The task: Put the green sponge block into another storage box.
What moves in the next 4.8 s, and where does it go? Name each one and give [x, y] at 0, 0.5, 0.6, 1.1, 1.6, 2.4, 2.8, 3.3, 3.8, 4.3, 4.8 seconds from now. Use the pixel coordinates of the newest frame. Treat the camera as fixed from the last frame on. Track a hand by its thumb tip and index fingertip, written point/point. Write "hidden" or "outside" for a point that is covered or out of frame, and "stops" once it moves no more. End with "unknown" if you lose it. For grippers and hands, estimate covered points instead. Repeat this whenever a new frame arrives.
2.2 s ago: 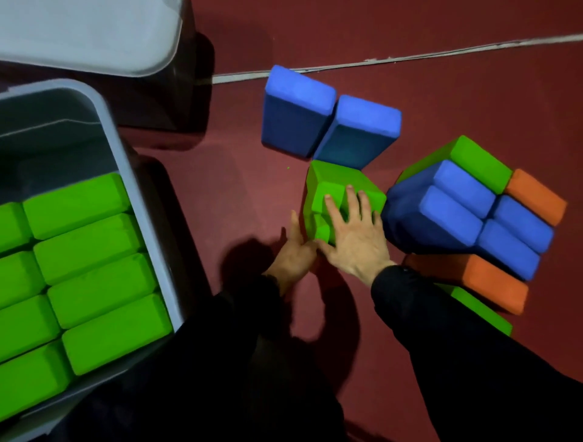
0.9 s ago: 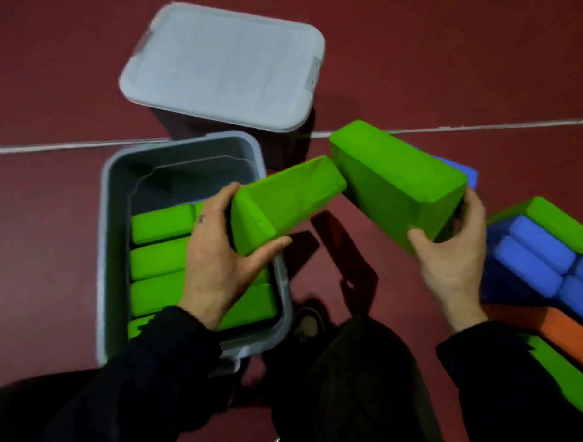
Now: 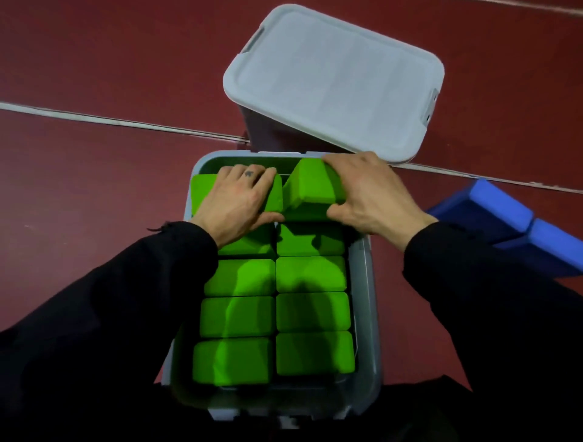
green sponge block: [235, 196] [247, 207] stops
green sponge block: [319, 189] [313, 203] stops
left hand: [283, 217]/[265, 171] [283, 223]/[271, 190] [284, 218]/[272, 192] [272, 227]/[262, 199] [278, 237]/[264, 216] [282, 266]/[265, 229] [295, 259]/[269, 223] [231, 286]/[238, 247] [251, 273]/[236, 238] [252, 318]/[246, 278] [245, 359]/[240, 314]
right hand: [332, 208]/[326, 157] [309, 222]/[303, 182] [307, 221]/[301, 182] [278, 228]/[303, 188] [286, 232]/[298, 200] [282, 354]/[293, 299] [283, 358]/[295, 296] [273, 279]/[268, 247] [249, 267]/[269, 237] [258, 326]/[265, 284] [253, 365]/[258, 321]

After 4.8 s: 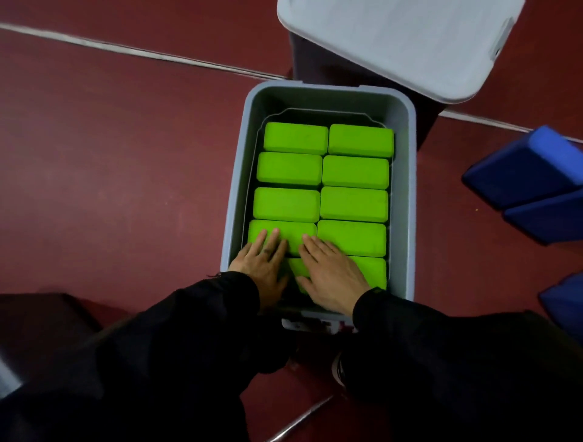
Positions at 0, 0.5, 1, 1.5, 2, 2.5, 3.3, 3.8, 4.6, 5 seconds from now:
left hand: [288, 273]/[284, 236] [301, 283]/[292, 242] [306, 292]/[295, 239] [306, 287]/[301, 230] [318, 269]/[304, 233] [333, 149]/[324, 121] [304, 158]/[297, 135] [309, 181]/[304, 157] [311, 212]/[305, 180] [300, 244]/[310, 213]
right hand: [297, 276]/[301, 243] [304, 280]/[316, 238] [316, 266]/[333, 230] [326, 226]/[339, 200] [320, 141]/[341, 120] [337, 162]/[338, 131] [305, 147]/[313, 134] [327, 170]/[337, 143] [340, 209]/[342, 195] [334, 253]/[339, 241]

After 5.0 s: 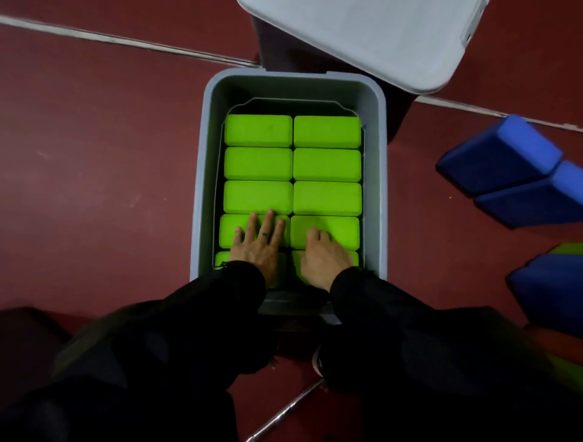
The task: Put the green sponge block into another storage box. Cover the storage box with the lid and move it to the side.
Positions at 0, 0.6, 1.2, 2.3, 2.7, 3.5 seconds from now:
left hand: [272, 248]/[281, 216] [305, 239]/[306, 203] [278, 270]/[277, 256] [217, 334]/[214, 327] outside outside
right hand: [306, 256]/[312, 243] [331, 240]/[333, 212] [324, 266]/[324, 263] [243, 305]/[252, 307] outside outside

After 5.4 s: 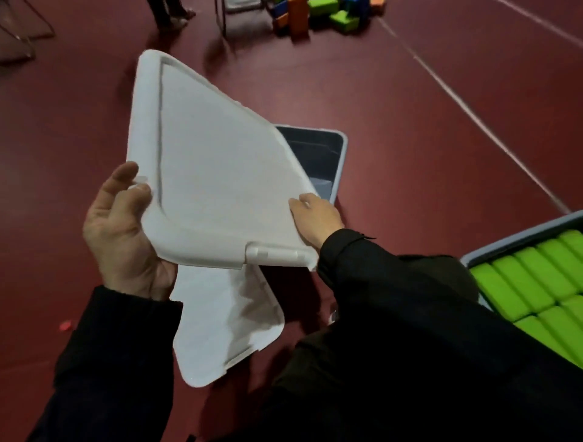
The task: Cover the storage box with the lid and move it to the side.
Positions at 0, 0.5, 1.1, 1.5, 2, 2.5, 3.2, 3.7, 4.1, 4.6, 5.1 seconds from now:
gray storage box with green blocks: [537, 283] [537, 283] [521, 286] [511, 288] [497, 291] [519, 297] [516, 300] [502, 298] [505, 272] [495, 216] [495, 216]
white box lid: [219, 173] [506, 172] outside [570, 305] [503, 276] [527, 289] [521, 293] [513, 291] [530, 245] [544, 179] [544, 179]
right hand: [293, 199]/[299, 197] outside outside outside outside outside outside outside outside [578, 234]/[578, 245] [506, 206]/[498, 205]

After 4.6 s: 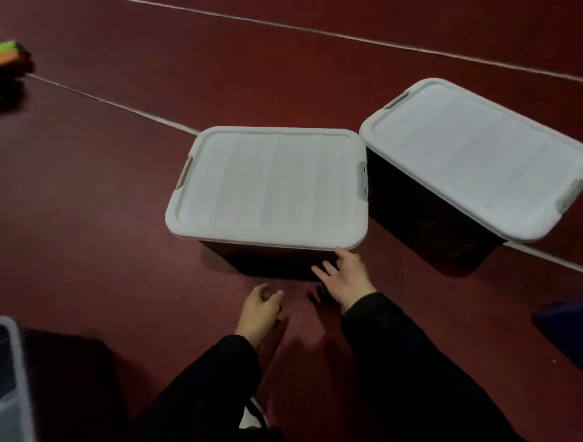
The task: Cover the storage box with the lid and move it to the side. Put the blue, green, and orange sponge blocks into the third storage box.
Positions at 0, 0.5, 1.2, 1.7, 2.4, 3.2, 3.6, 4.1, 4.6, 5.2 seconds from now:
gray storage box: [41, 383] [41, 383] outside outside [222, 192] [427, 354] [436, 378] stops
blue sponge block: [563, 330] [563, 330] [563, 330] [563, 330] [563, 330] [563, 330] [563, 330] [563, 330] outside outside
left hand: [281, 291]/[271, 283] [210, 316]/[216, 317] outside outside outside outside outside outside outside outside
right hand: [331, 249]/[342, 247] [233, 323]/[226, 324] outside outside outside outside outside outside outside outside

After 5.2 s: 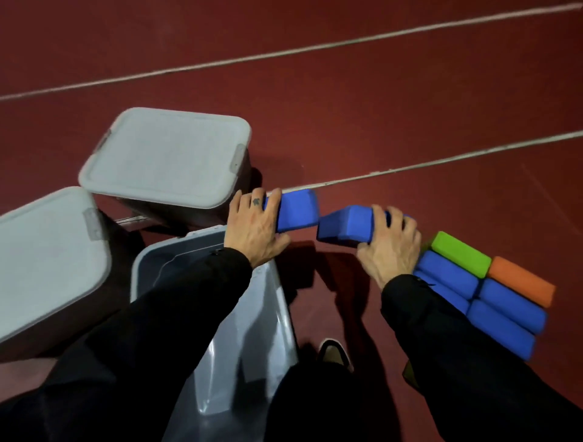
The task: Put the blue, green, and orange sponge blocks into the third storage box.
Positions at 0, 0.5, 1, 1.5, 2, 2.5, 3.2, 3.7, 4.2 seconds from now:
blue sponge block: [287, 211] [104, 381] [179, 425] [194, 409] [198, 422] outside hidden hidden hidden
blue sponge block: [353, 226] [205, 338] [247, 405] [257, 392] [258, 398] [264, 432] hidden hidden hidden
green sponge block: [476, 375] [476, 375] [476, 375] [476, 375] [476, 375] [476, 375] [454, 382] [405, 348] [360, 281]
left hand: [284, 233]/[272, 193] [109, 422]/[79, 379] outside/[179, 402] [197, 430]/[202, 386] outside/[205, 397] [250, 391]/[241, 368] [419, 392]/[416, 367] [420, 375]/[423, 327] [353, 299]/[351, 262]
right hand: [367, 250]/[378, 213] [223, 368]/[220, 313] [249, 438]/[237, 388] [265, 406]/[251, 372] [266, 404]/[253, 380] [242, 402]/[249, 374] [449, 421]/[466, 386] [417, 373]/[423, 328] [434, 243]/[450, 224]

